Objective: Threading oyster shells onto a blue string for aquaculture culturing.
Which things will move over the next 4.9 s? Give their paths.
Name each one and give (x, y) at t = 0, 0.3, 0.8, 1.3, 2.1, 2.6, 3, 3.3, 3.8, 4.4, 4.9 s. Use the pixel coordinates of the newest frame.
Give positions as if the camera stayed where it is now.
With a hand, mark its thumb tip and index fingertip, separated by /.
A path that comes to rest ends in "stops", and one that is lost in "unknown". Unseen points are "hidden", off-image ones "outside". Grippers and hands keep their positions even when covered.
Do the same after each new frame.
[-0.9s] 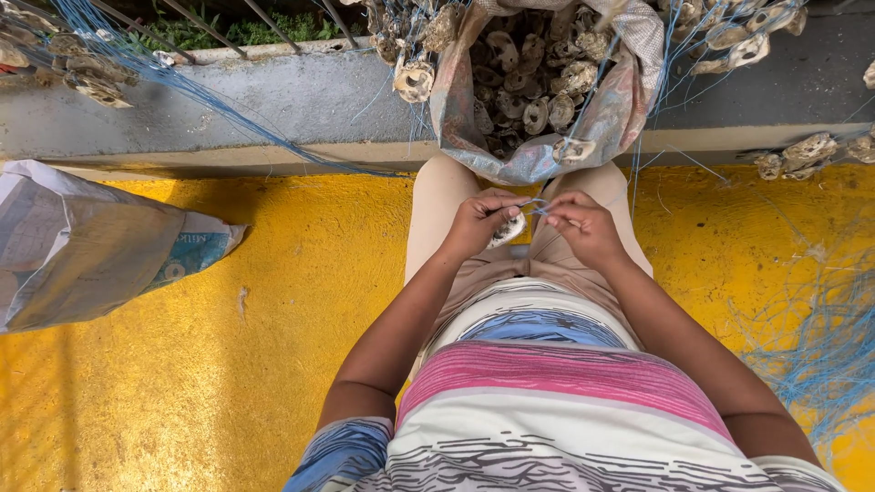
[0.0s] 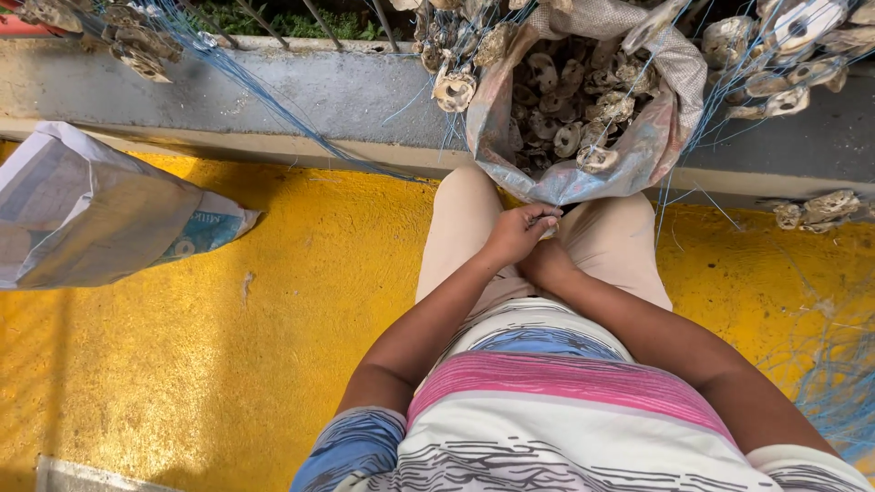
white oyster shell with dark rim: (548, 230) (493, 182) (391, 94) hidden hidden hidden hidden hidden hidden hidden hidden
white oyster shell: hidden hidden hidden hidden hidden hidden hidden hidden hidden (556, 115) (539, 107)
woven sack of oyster shells: (584, 102) (584, 102) (584, 102) (584, 102) (596, 101) (593, 87) (592, 84) (585, 81) (585, 81) (590, 95) (590, 95)
left hand: (554, 220)/(558, 212) (557, 223)/(558, 220) (368, 160)/(368, 155) (505, 142)/(498, 115) (497, 150)/(490, 123) (500, 144)/(490, 122) (501, 143)/(490, 120) (502, 142)/(492, 121) (500, 139)/(488, 108) (545, 102)/(553, 86) (541, 109)/(545, 86)
right hand: (524, 260)/(526, 257) (526, 261)/(528, 258) (579, 251)/(574, 239) (613, 206)/(595, 163) (611, 162)/(592, 157) (595, 128)/(597, 121) (573, 128)/(574, 129) (547, 146)/(549, 138) (539, 148)/(545, 140) (564, 111)/(573, 102) (597, 86)/(599, 75)

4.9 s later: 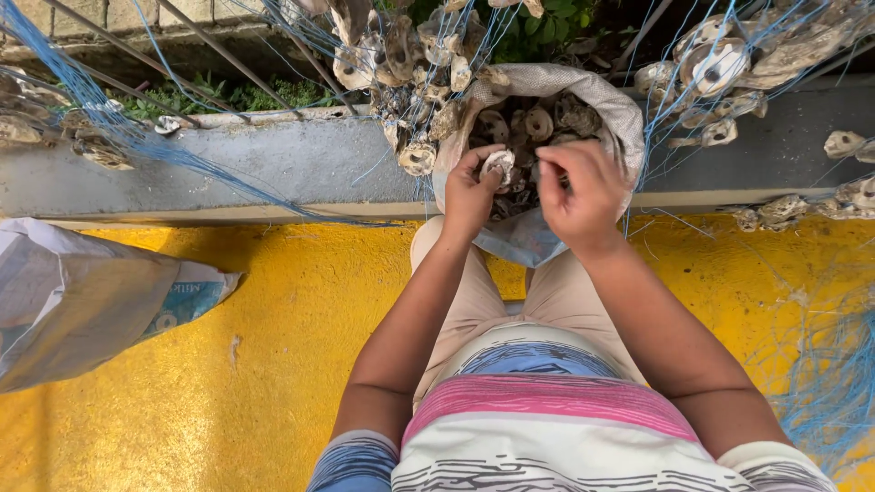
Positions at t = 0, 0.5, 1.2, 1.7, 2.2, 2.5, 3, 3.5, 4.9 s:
white oyster shell: (499, 165) (532, 193) (467, 160) (526, 189) (524, 189) (508, 192) (505, 178) (506, 170) (515, 185)
blue string: hidden (543, 117) (550, 173) (544, 177) (542, 156) (535, 166) (546, 161) (537, 164) (538, 191)
left hand: (502, 167)/(502, 146) (528, 184)/(535, 164) (462, 160)/(464, 142) (525, 189)/(533, 174) (517, 208)/(526, 162) (500, 212)/(503, 165) (495, 197)/(497, 156) (509, 192)/(500, 156) (497, 189)/(505, 176)
right hand: (548, 155)/(548, 146) (518, 186)/(518, 177) (604, 173)/(585, 162) (542, 198)/(534, 186) (598, 129)/(608, 94) (661, 106)/(660, 85) (561, 179)/(566, 172) (540, 188)/(542, 181) (541, 199)/(543, 190)

